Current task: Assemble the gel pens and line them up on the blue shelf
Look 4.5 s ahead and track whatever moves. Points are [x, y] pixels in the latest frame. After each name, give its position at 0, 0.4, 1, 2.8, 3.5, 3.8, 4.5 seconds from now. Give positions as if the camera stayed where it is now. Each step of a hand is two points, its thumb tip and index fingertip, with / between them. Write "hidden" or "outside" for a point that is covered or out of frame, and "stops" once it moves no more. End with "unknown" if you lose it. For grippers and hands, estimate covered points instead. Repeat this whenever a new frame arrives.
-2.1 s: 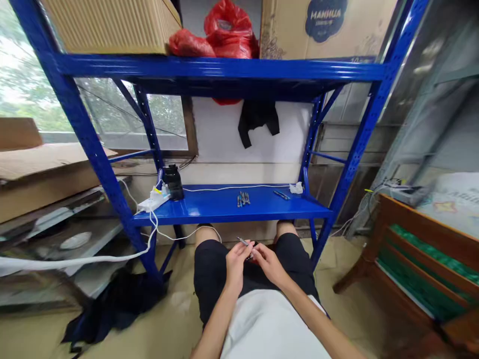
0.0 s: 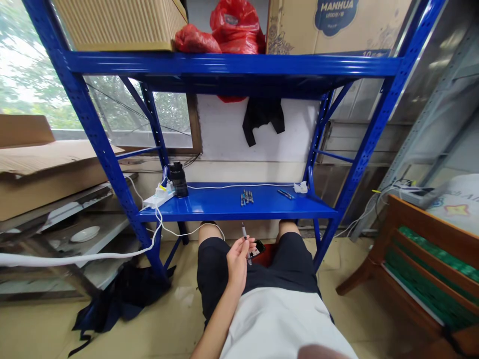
grey gel pen: [245, 238] [248, 241] [256, 242] [252, 242] stops
left hand: [249, 240]/[249, 237] [250, 241]/[249, 237] [261, 248]/[262, 244] [260, 246]/[264, 244] stops

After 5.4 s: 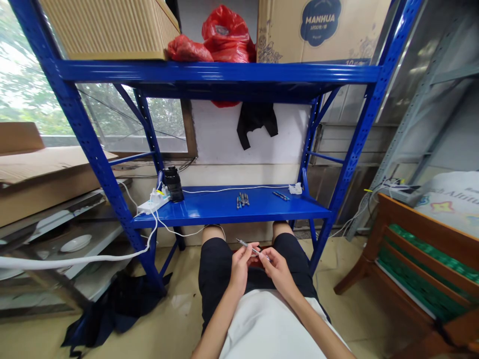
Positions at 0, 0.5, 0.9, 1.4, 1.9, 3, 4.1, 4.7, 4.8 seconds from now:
grey gel pen: [249, 247] [251, 247] [250, 247] [251, 247] [252, 243] stops
right hand: [261, 254]/[260, 259] [264, 251]/[263, 260] [261, 253]/[262, 261] [264, 251]/[262, 260] [256, 259]/[253, 275] [256, 259]/[257, 272] [258, 256]/[255, 268] [261, 253]/[257, 262] [262, 252]/[257, 259]

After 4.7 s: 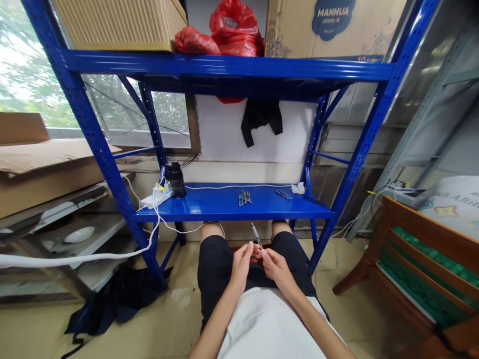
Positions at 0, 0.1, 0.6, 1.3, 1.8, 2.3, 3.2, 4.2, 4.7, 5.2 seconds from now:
grey gel pen: [257, 237] [254, 239] [281, 252] [293, 263] [287, 256] [286, 256] [264, 247] [262, 191] [257, 196] [253, 200]
left hand: [254, 243]/[260, 247] [254, 243]/[259, 248] [254, 243]/[260, 249] [256, 243]/[262, 251] [257, 243]/[263, 252] [267, 252]/[267, 254] [251, 243]/[252, 240] [252, 244]/[258, 246] [254, 249]/[260, 256] [258, 253]/[262, 262]
right hand: [263, 251]/[258, 260] [264, 250]/[258, 256] [285, 242]/[288, 244] [303, 250]/[304, 264] [302, 248]/[301, 259] [301, 244]/[300, 258] [268, 245]/[265, 252] [260, 201]/[258, 197] [261, 198]/[262, 193] [276, 198]/[277, 197]

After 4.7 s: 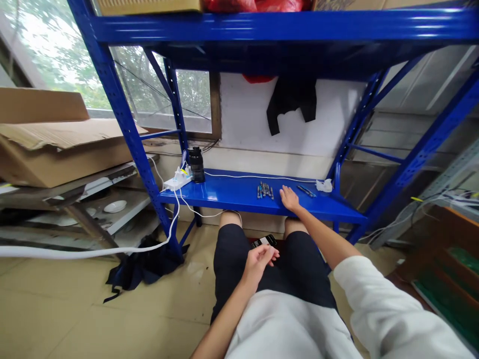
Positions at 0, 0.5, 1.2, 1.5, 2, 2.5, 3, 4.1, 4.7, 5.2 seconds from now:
blue-grey gel pen: [308, 190] [308, 190] [304, 188] [300, 190] [291, 192] [300, 186] [278, 225] [280, 251] [292, 259] [296, 256]
left hand: [275, 248]/[280, 255] [278, 252]/[281, 261] [278, 253]/[280, 264] [279, 252]/[280, 263] [277, 252]/[279, 263] [277, 252]/[279, 263] [262, 239]/[267, 241] [267, 239]/[273, 237] [282, 252]/[280, 249] [288, 256]/[288, 248]
right hand: [282, 191]/[283, 187] [298, 193]/[299, 193] [301, 195]/[300, 195] [303, 196]/[302, 193] [296, 196]/[299, 194] [306, 190]/[304, 195] [274, 233]/[274, 243] [275, 251]/[276, 267] [290, 262]/[288, 281] [292, 258]/[290, 279]

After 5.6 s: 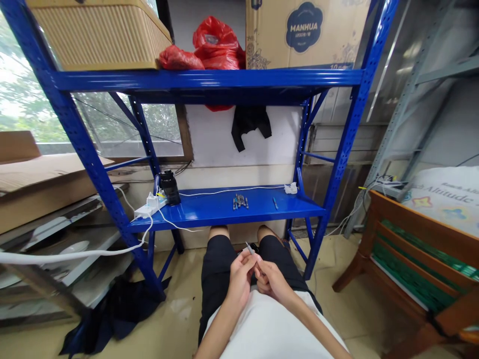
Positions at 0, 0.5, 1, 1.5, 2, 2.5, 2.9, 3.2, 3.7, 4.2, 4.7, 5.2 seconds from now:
blue-grey gel pen: [251, 250] [248, 249] [248, 249] [248, 250] [248, 250] [249, 249] [248, 249] [247, 250] [238, 247] [241, 246] stops
left hand: [257, 256]/[255, 252] [255, 254]/[255, 250] [253, 255]/[252, 250] [254, 255]/[253, 250] [254, 255]/[253, 250] [256, 255]/[255, 251] [254, 254]/[253, 250] [253, 254]/[251, 250] [238, 248]/[238, 245] [244, 250]/[245, 246] [247, 251]/[246, 246] [250, 253]/[248, 247]
right hand: [259, 256]/[259, 275] [255, 261]/[255, 273] [255, 261]/[256, 270] [254, 263]/[258, 269] [254, 263]/[257, 269] [254, 265]/[257, 270] [256, 260]/[257, 270] [254, 265]/[257, 269] stops

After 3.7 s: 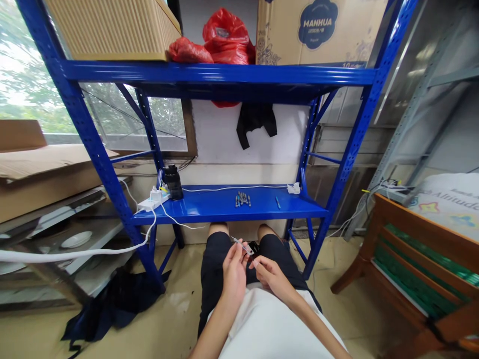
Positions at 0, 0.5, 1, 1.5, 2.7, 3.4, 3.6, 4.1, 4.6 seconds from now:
left hand: [241, 245]/[241, 242] [246, 248]/[247, 244] [250, 249]/[248, 244] [252, 250]/[251, 245] [251, 251]/[250, 249] stops

